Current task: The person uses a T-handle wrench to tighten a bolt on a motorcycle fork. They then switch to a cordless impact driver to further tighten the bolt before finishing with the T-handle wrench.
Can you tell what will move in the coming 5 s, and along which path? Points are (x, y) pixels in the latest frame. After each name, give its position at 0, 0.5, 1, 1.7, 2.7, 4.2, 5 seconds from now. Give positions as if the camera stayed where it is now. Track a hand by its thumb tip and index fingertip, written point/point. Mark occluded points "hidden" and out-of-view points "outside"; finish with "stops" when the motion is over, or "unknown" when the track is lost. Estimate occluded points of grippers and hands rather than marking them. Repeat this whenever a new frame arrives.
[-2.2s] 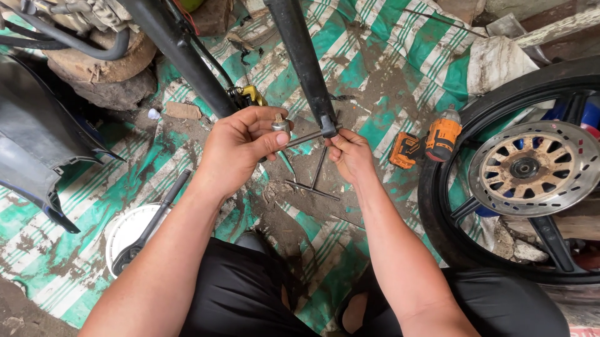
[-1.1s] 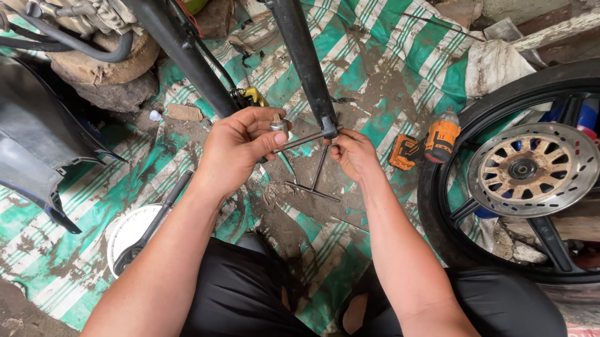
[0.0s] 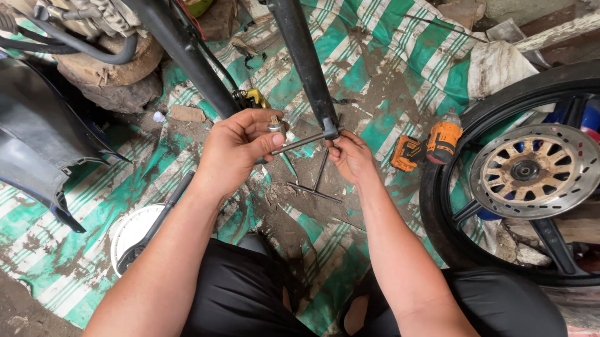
long steel hex bit socket: hidden hidden hidden hidden (377, 118) (284, 130) (273, 139)
left hand: (282, 138)/(279, 118) (281, 137)/(278, 117) (281, 138)/(277, 118) (282, 139)/(279, 119) (282, 138)/(278, 117) (289, 134)/(289, 132) (265, 124)/(279, 124)
right hand: (333, 138)/(337, 137) (333, 137)/(336, 137) (331, 138)/(334, 138) (332, 137)/(335, 137) (380, 117)/(382, 118) (292, 139)/(279, 136) (292, 146)/(276, 153)

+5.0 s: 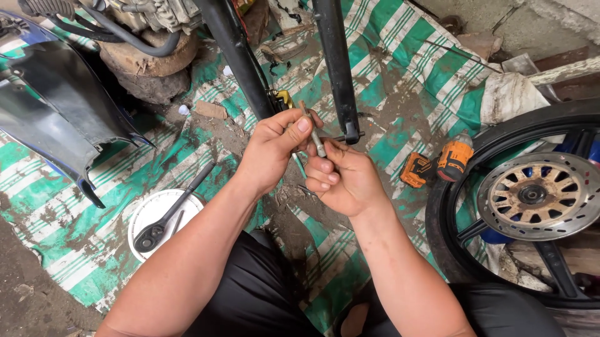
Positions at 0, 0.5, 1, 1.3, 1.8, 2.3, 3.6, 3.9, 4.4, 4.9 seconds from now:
orange cordless impact driver: (442, 161) (442, 161) (442, 161) (442, 161) (442, 161) (442, 161) (442, 161) (442, 161) (457, 156) (504, 147)
short chrome socket adapter: hidden (294, 133) (313, 140) (313, 138) (317, 137) (312, 147) (295, 161) (329, 183) (326, 175) (295, 153)
long steel hex bit socket: (313, 132) (296, 117) (275, 101) (286, 107) (291, 112) (296, 118) (276, 134) (327, 161) (319, 141) (270, 120)
left hand: (309, 117)/(320, 120) (282, 105)/(301, 109) (258, 95)/(278, 94) (274, 99)/(284, 96) (280, 104)/(290, 103) (287, 108)/(300, 109) (252, 104)/(277, 116) (324, 134)/(339, 136) (306, 113)/(325, 129) (248, 85)/(271, 99)
right hand: (328, 142)/(313, 146) (299, 151)/(308, 129) (313, 147)/(317, 135) (312, 145)/(317, 133) (314, 146)/(325, 133) (302, 158)/(317, 146) (365, 192)/(357, 185) (411, 177)/(430, 184) (448, 154)/(456, 153) (516, 142)/(476, 140)

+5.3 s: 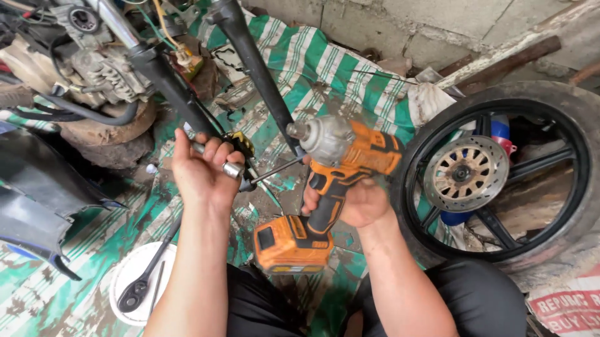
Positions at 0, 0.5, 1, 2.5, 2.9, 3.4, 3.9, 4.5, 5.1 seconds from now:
orange cordless impact driver: (333, 183) (316, 177) (309, 177) (273, 203) (273, 204) (286, 198) (332, 231) (324, 219) (323, 216)
short chrome socket adapter: (232, 169) (223, 164) (225, 168) (206, 164) (210, 168) (229, 164) hidden hidden hidden
long steel hex bit socket: (203, 151) (197, 147) (199, 149) (186, 154) (189, 157) (208, 154) hidden hidden hidden
left hand: (171, 128)/(196, 137) (165, 122)/(189, 132) (170, 124)/(193, 136) (145, 132)/(165, 146) (149, 134)/(170, 148) (165, 132)/(191, 146) (326, 170)/(330, 174) (319, 166)/(319, 162) (319, 165)/(319, 163)
right hand: (344, 193)/(314, 179) (297, 192)/(293, 167) (299, 197)/(285, 168) (256, 218)/(262, 215) (262, 213)/(262, 207) (275, 208)/(268, 202) (342, 202)/(324, 220) (329, 196)/(321, 213) (327, 191)/(320, 208)

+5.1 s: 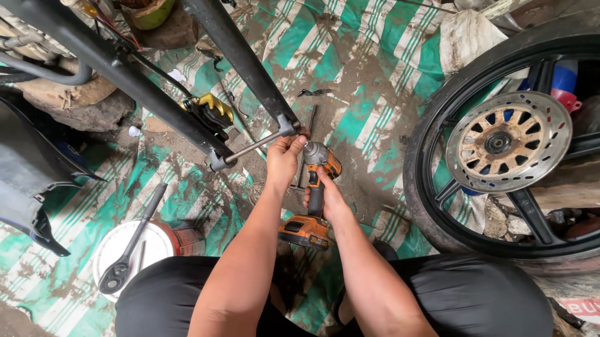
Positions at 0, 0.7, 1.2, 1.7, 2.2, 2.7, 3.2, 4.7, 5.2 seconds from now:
right hand: (320, 165)/(312, 183) (321, 164)/(311, 183) (321, 164)/(311, 182) (318, 166)/(308, 184) (316, 167)/(306, 182) (311, 171)/(306, 184) (308, 174)/(306, 186) stops

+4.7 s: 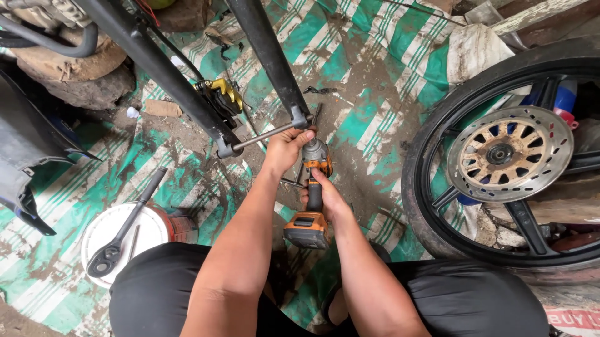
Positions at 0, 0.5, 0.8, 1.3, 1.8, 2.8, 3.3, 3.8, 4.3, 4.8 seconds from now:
left hand: (313, 134)/(313, 130) (315, 133)/(315, 128) (313, 131)/(312, 127) (306, 128)/(314, 127) (307, 123)/(315, 126) (311, 134)/(311, 125) (320, 143)/(317, 130) (320, 143)/(316, 135) (320, 141)/(316, 132) (326, 159)/(314, 140)

